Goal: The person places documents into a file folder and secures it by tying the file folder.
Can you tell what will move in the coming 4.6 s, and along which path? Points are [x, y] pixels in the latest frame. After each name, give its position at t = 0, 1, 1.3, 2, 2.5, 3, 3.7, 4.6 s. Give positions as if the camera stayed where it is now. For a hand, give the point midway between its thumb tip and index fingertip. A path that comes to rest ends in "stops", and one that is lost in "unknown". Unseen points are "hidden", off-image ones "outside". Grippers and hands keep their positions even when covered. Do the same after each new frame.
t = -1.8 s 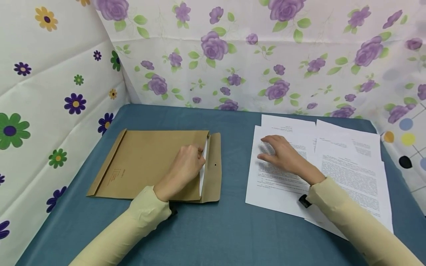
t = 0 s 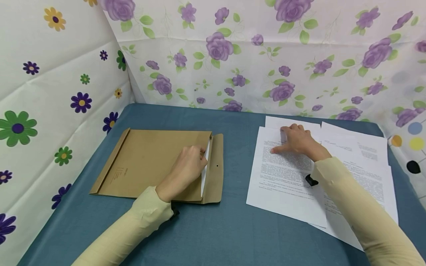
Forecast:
white printed sheet: [285, 171] [282, 172] [280, 174] [295, 160] [287, 131] [270, 125] [258, 153] [242, 158]
right hand: [272, 140] [282, 136] [287, 137] [321, 134] [324, 113] [309, 113] [291, 133] [279, 139]

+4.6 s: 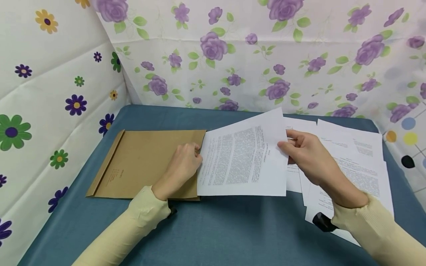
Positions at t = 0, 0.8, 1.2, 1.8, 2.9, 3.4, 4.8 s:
white printed sheet: [237, 157] [218, 162] [210, 163] [208, 163] [205, 164] stops
right hand: [274, 137] [252, 151] [249, 156] [236, 155] [211, 156] [210, 162] [199, 165]

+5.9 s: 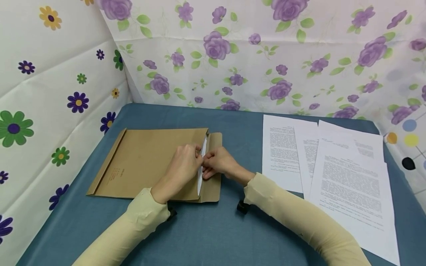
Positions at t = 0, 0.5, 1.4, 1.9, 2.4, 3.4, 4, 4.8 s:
right hand: [199, 164] [207, 162] [231, 152] [249, 152] [277, 150] [334, 146] [341, 147] [340, 155]

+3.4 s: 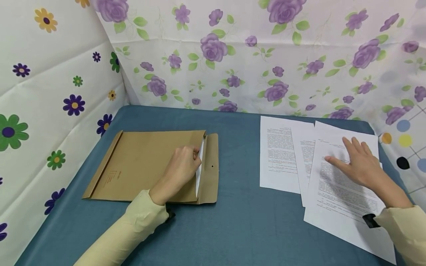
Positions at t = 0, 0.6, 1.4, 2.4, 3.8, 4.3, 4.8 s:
white printed sheet: [347, 190] [347, 190] [347, 190] [345, 190] [317, 186] [311, 171] [309, 139]
right hand: [330, 147] [337, 147] [336, 156] [339, 158] [340, 156] [341, 144] [348, 130]

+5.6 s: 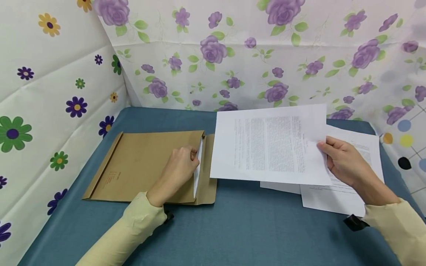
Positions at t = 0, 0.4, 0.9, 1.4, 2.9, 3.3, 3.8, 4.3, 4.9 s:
white printed sheet: [269, 145] [261, 152] [252, 160] [252, 164] [250, 162] [251, 162] [250, 161] [231, 169] [212, 169]
right hand: [308, 142] [298, 146] [289, 153] [288, 156] [286, 156] [287, 154] [286, 156] [269, 164] [254, 173]

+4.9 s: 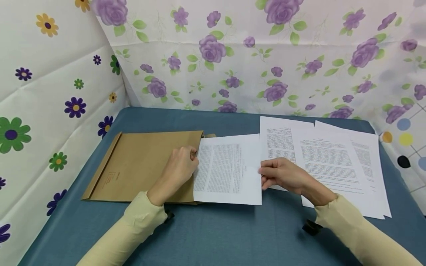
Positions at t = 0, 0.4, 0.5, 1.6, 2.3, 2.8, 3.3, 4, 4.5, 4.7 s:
white printed sheet: [211, 168] [208, 168] [207, 168] [205, 168] [204, 168] [204, 168] [202, 168] [198, 168] stops
right hand: [253, 172] [246, 168] [245, 167] [223, 166] [212, 166] [210, 166] [206, 168] [197, 171] [193, 172] [193, 172]

